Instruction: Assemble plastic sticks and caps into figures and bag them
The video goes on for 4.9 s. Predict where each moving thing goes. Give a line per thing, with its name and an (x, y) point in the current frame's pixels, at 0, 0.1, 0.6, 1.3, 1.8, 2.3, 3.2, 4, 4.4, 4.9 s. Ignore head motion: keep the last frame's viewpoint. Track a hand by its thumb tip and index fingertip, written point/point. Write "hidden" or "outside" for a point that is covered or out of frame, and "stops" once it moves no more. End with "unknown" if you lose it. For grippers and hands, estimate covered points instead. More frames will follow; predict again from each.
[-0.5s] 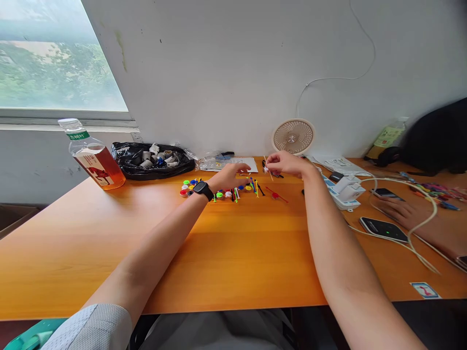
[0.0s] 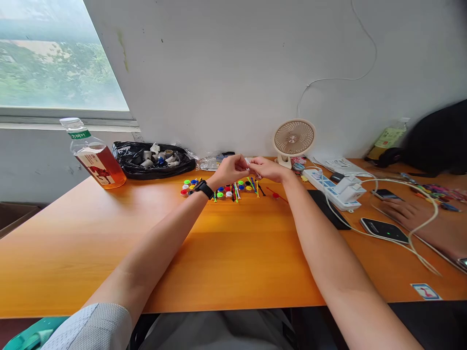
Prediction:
red plastic stick: (279, 195) (279, 195) (279, 195) (279, 195) (273, 190) (267, 173) hidden hidden (255, 179) (253, 167)
red plastic cap: (275, 195) (275, 195) (275, 195) (275, 195) (275, 193) (267, 174) hidden hidden hidden hidden
left hand: (252, 173)/(246, 169) (250, 178)/(250, 174) (248, 201)/(250, 197) (245, 194)/(247, 188) (241, 186)/(247, 183) (255, 175)/(257, 169) (255, 173)/(251, 172) (246, 177)/(246, 174) (246, 175)/(244, 173) (250, 176)/(247, 172)
right hand: (245, 167)/(250, 173) (248, 171)/(252, 176) (253, 189)/(251, 186) (275, 199)/(279, 191) (275, 200)/(277, 192) (259, 173)/(264, 171) (247, 171)/(252, 170) (239, 175)/(245, 174) (239, 172)/(243, 170) (248, 168)/(254, 167)

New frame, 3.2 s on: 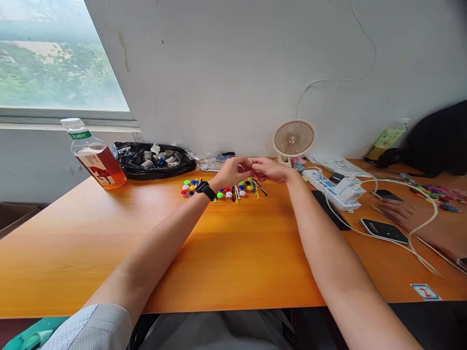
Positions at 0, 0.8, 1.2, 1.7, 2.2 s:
red plastic stick: hidden hidden (255, 179) (253, 168) hidden
left hand: (255, 174)/(251, 172) (246, 178)/(246, 175) (246, 175)/(244, 173) (250, 177)/(247, 172) (255, 206)/(257, 204)
right hand: (247, 171)/(252, 170) (239, 176)/(245, 174) (239, 172)/(243, 170) (248, 168)/(254, 168) (259, 187)/(262, 183)

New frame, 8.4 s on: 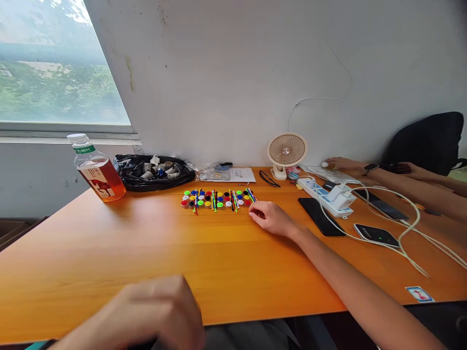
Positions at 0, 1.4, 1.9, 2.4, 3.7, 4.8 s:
red plastic stick: (196, 206) (196, 206) (196, 206) (196, 206) (196, 206) (206, 221)
right hand: (252, 214)/(251, 217) (240, 227)/(238, 231) (240, 227)/(238, 231) (210, 243)/(202, 231) (194, 242)/(193, 221) (211, 246)/(206, 242)

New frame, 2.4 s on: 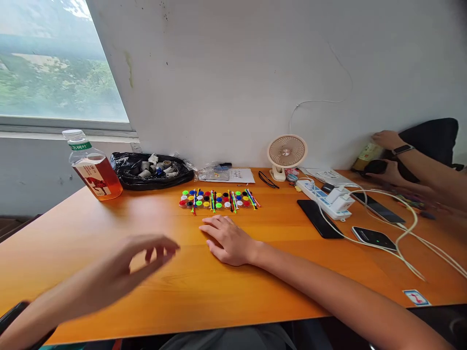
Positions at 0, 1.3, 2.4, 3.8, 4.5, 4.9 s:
red plastic stick: (195, 206) (195, 206) (205, 222) (240, 226) (236, 227) (230, 222)
red plastic cap: (183, 203) (183, 203) hidden (224, 231) (226, 232) (227, 233)
left hand: (166, 265)/(171, 255) (186, 220)/(195, 214) (187, 218)/(195, 213) (220, 237)/(229, 232) (220, 239)/(231, 233) (219, 229)/(222, 218)
right hand: (208, 244)/(200, 232) (192, 242)/(191, 221) (210, 247)/(204, 243) (245, 226)/(245, 228) (244, 227)/(245, 229) (237, 224)/(239, 227)

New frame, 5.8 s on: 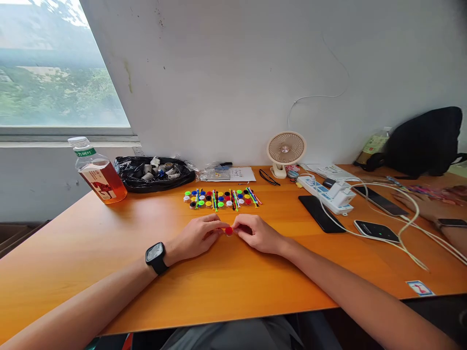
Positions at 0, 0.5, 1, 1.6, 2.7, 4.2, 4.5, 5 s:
left hand: (220, 231)/(232, 228) (224, 236)/(228, 238) (216, 220)/(221, 210) (214, 218)/(220, 211) (188, 201)/(185, 201) (195, 203)/(194, 204) (196, 201)/(193, 201) (194, 200)/(191, 202)
right hand: (238, 231)/(234, 235) (238, 232)/(236, 237) (244, 204)/(242, 217) (241, 210)/(243, 220) (240, 212)/(244, 222) (240, 218)/(248, 230) (239, 219)/(248, 231) (238, 221)/(242, 232)

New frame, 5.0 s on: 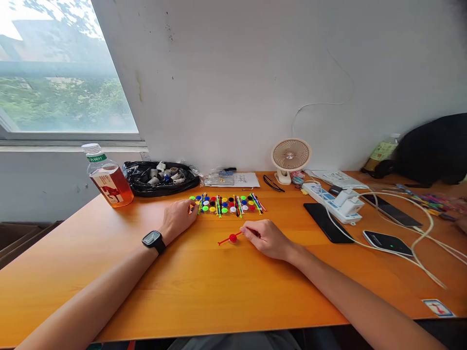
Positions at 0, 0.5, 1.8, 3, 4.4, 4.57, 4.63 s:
red plastic stick: (231, 238) (229, 239) hidden (260, 220) stops
red plastic cap: (233, 238) (232, 238) hidden (259, 222) stops
white plastic stick: hidden hidden (238, 234) (226, 247) (226, 238) stops
left hand: (198, 205)/(195, 207) (199, 205)/(197, 202) (222, 237)/(222, 238) (226, 235)/(232, 232) (230, 243)/(230, 241) stops
right hand: (241, 229)/(246, 240) (236, 244)/(229, 237) (257, 218)/(259, 225) (239, 247)/(236, 249) (232, 238)/(231, 242) stops

